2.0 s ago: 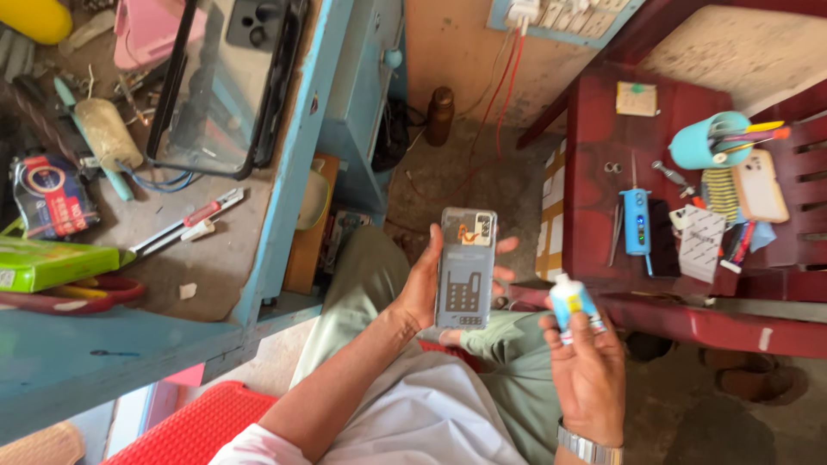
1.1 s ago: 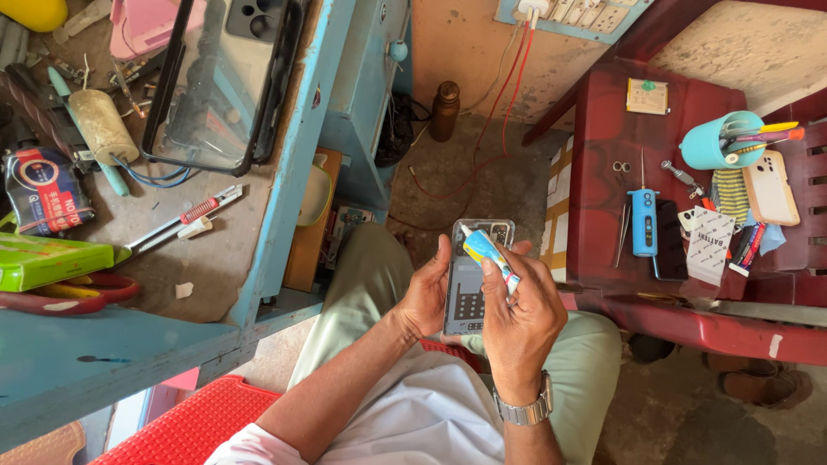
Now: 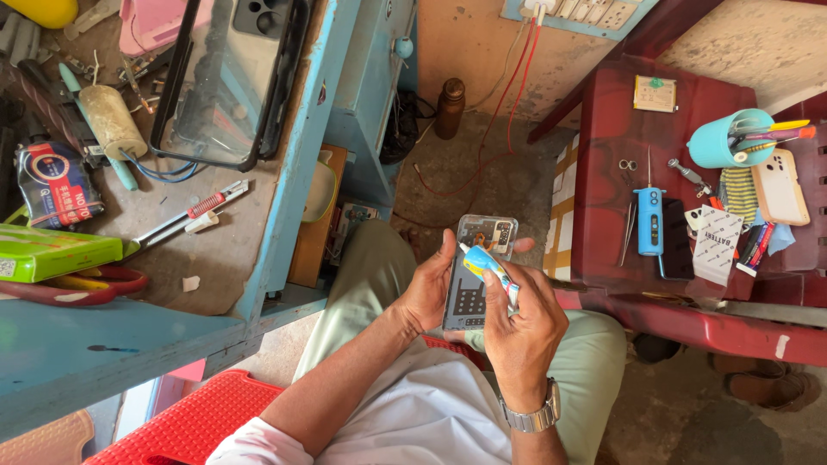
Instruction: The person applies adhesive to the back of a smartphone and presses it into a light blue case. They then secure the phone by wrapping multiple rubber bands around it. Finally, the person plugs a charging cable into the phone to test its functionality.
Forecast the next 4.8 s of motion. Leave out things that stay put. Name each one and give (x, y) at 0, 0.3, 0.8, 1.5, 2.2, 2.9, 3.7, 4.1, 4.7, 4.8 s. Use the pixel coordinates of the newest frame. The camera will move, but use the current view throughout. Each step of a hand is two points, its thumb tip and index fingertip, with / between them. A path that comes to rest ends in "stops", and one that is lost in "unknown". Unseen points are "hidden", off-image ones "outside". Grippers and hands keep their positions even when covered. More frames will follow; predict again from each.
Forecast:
light blue phone back cover with grey inside: (472, 279) (479, 270) (476, 268) (473, 266) (468, 262) stops
blue and white glue tube: (488, 271) (484, 279) (478, 298) (473, 324) (469, 344) (482, 345) (480, 348) (503, 344) (511, 341) (512, 338)
left hand: (443, 225)/(523, 244) (441, 226)/(524, 243) (437, 224)/(517, 238) (433, 221)/(512, 234) (428, 218)/(508, 228) stops
right hand: (488, 273)/(495, 260) (486, 282)/(493, 266) (479, 303)/(486, 288) (476, 324)/(478, 312) (470, 345)/(474, 330) (484, 346)/(491, 335) (482, 350)/(487, 340) (508, 346)/(516, 337) (514, 345)/(521, 334) (513, 342)/(521, 332)

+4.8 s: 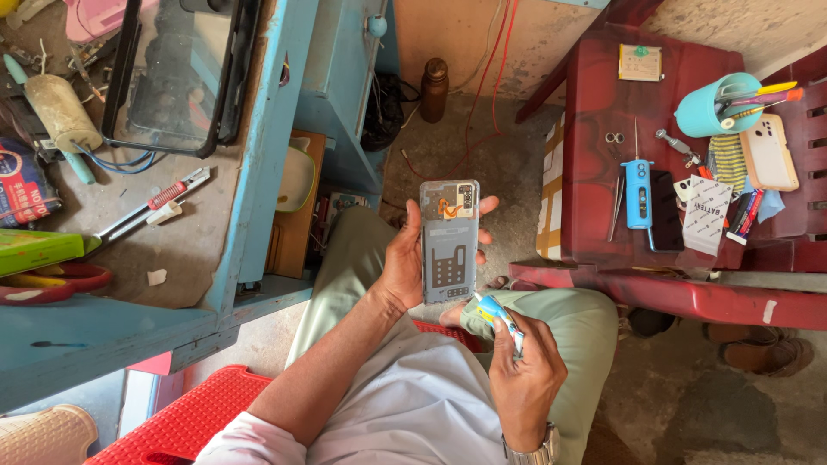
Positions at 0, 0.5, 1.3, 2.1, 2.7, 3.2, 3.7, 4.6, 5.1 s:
blue and white glue tube: (499, 318) (497, 322) (502, 302) (499, 299) (495, 315) (505, 281) (505, 269) (497, 303) (525, 295)
left hand: (402, 198)/(487, 203) (401, 198)/(485, 202) (410, 201)/(487, 208) (416, 204)/(491, 212) (415, 203)/(489, 210) (423, 206)/(493, 213) stops
right hand: (500, 321)/(508, 311) (499, 325)/(507, 316) (501, 305)/(509, 291) (498, 303)/(506, 288) (497, 319)/(503, 307) (506, 286)/(515, 273) (506, 274)/(516, 261) (496, 307)/(502, 291) (527, 301)/(524, 286)

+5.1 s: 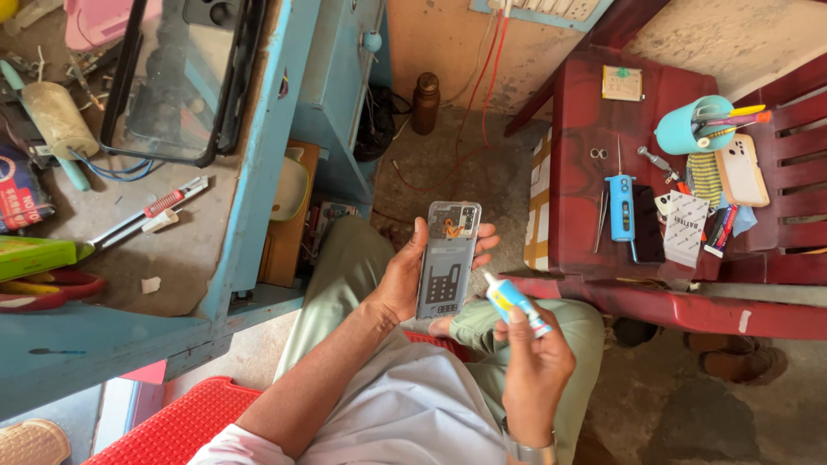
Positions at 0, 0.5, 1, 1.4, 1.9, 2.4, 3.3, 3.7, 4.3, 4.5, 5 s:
light blue phone back cover with grey inside: (448, 260) (435, 249) (433, 248) (425, 261) (450, 328) (434, 303) (437, 262) (453, 281) (469, 292) stops
blue and white glue tube: (514, 305) (494, 330) (476, 339) (522, 318) (497, 281) (470, 261) (458, 239) (466, 249) (478, 258) stops
small white glue cap: (160, 222) (160, 222) (160, 222) (160, 222) (160, 222) (160, 222) (423, 215) (502, 213) (505, 250) stops
left hand: (414, 218)/(484, 227) (393, 207)/(463, 205) (388, 207)/(462, 207) (375, 225)/(471, 228) (451, 326)/(487, 322) (444, 303)/(474, 292) (449, 276)/(471, 251) (467, 314)/(477, 261) (480, 334)/(485, 269) stops
right hand: (516, 311)/(513, 296) (492, 337)/(497, 319) (477, 342)/(483, 325) (531, 328)/(523, 306) (511, 302)/(494, 286) (494, 277)/(498, 249) (157, 232)/(144, 225) (502, 212)/(504, 199) (514, 247)/(512, 245) stops

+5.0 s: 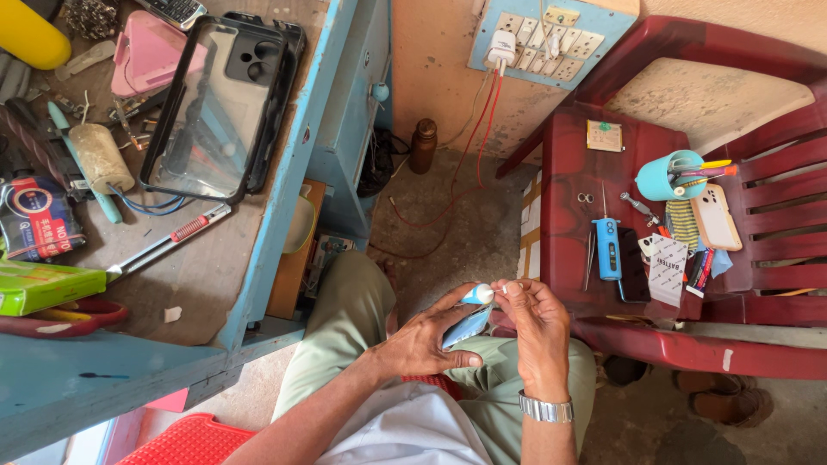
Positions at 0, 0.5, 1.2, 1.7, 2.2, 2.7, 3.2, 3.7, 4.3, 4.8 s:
light blue phone back cover with grey inside: (467, 327) (467, 327) (467, 327) (436, 322) (427, 304) (421, 302) (419, 305) (412, 295) (406, 288) (519, 346)
blue and white glue tube: (477, 296) (477, 296) (472, 293) (469, 278) (451, 256) (447, 254) (461, 268) (438, 91) outside outside
small white glue cap: (501, 289) (501, 288) (491, 292) (469, 262) (445, 239) (435, 233) (444, 237) (386, 25) outside hidden
left hand: (478, 370)/(480, 307) (478, 369)/(481, 307) (478, 365)/(471, 306) (446, 329)/(474, 300) (432, 301)/(461, 285) (424, 299)/(456, 288) (399, 289)/(453, 299) (389, 273)/(452, 258) (377, 274)/(443, 275) (515, 321)/(568, 329)
right hand: (514, 286)/(509, 285) (513, 286)/(509, 286) (500, 291)/(505, 288) (516, 286)/(513, 269) (384, 370)/(361, 334) (483, 296)/(486, 236) (477, 301)/(462, 296) (476, 125)/(458, 126) (451, 146)/(437, 150) (545, 381)/(495, 344)

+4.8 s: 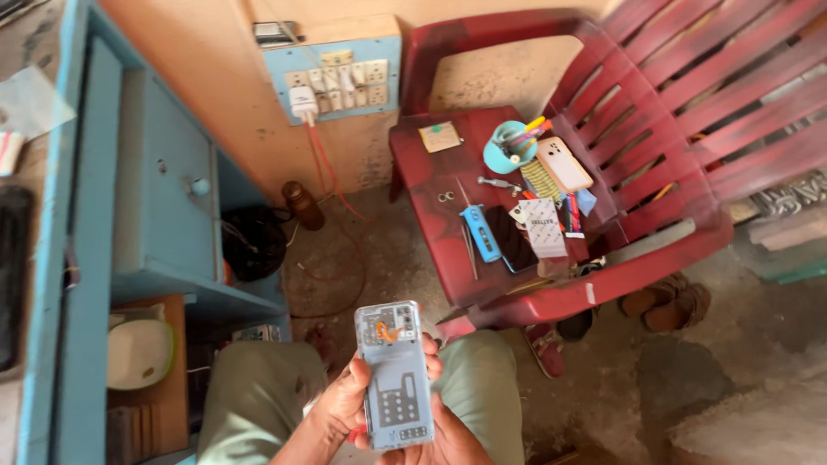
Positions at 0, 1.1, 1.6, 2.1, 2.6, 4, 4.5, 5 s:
light blue phone back cover with grey inside: (394, 375) (641, 392) (624, 392) (625, 399) (594, 386) (354, 346) stops
smartphone with black screen: (509, 239) (509, 239) (515, 223) (529, 216) (453, 232) (318, 360) stops
left hand: (352, 363)/(433, 338) (524, 248)/(499, 210) (525, 247)/(492, 197) (519, 216)/(504, 207) (420, 225)/(468, 219) (298, 332)/(375, 304) (309, 343)/(371, 304) (330, 363)/(377, 304)
right hand: (438, 394)/(388, 378) (577, 402)/(519, 364) (578, 406)/(521, 368) (583, 411)/(527, 371) (554, 402)/(499, 365) (337, 400)/(371, 348) stops

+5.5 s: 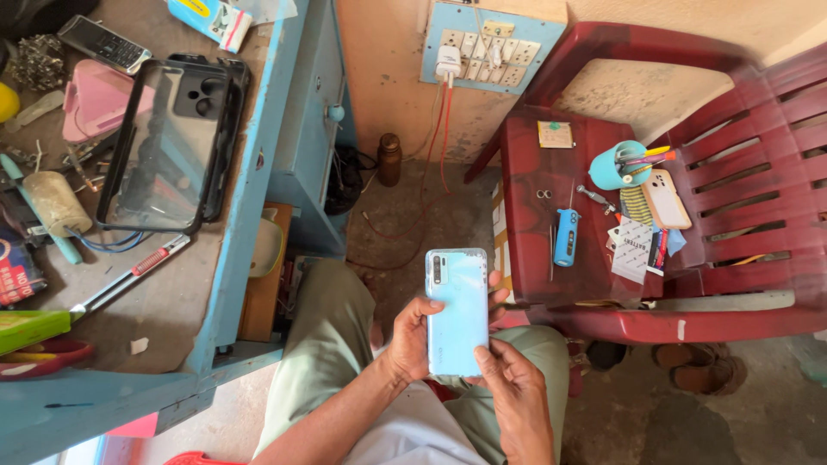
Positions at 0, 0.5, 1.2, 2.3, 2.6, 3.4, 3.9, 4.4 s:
light blue phone back cover with grey inside: (457, 311) (471, 338) (469, 331) (470, 351) (462, 357) (462, 349) (456, 372) (451, 371)
smartphone with black screen: (457, 311) (471, 338) (469, 331) (470, 351) (462, 357) (462, 349) (456, 372) (451, 371)
left hand: (437, 305)/(491, 276) (463, 326)/(495, 322) (469, 311)/(476, 299) (470, 318)/(482, 320) (463, 304)/(471, 321) (472, 332)/(483, 329) (482, 358)/(485, 351) (485, 363)/(476, 352)
right hand: (481, 350)/(471, 341) (526, 334)/(524, 318) (526, 310)/(503, 304) (504, 320)/(496, 316) (494, 326)/(485, 321) (519, 331)/(499, 319) (489, 338)/(484, 321) (484, 329)/(482, 327)

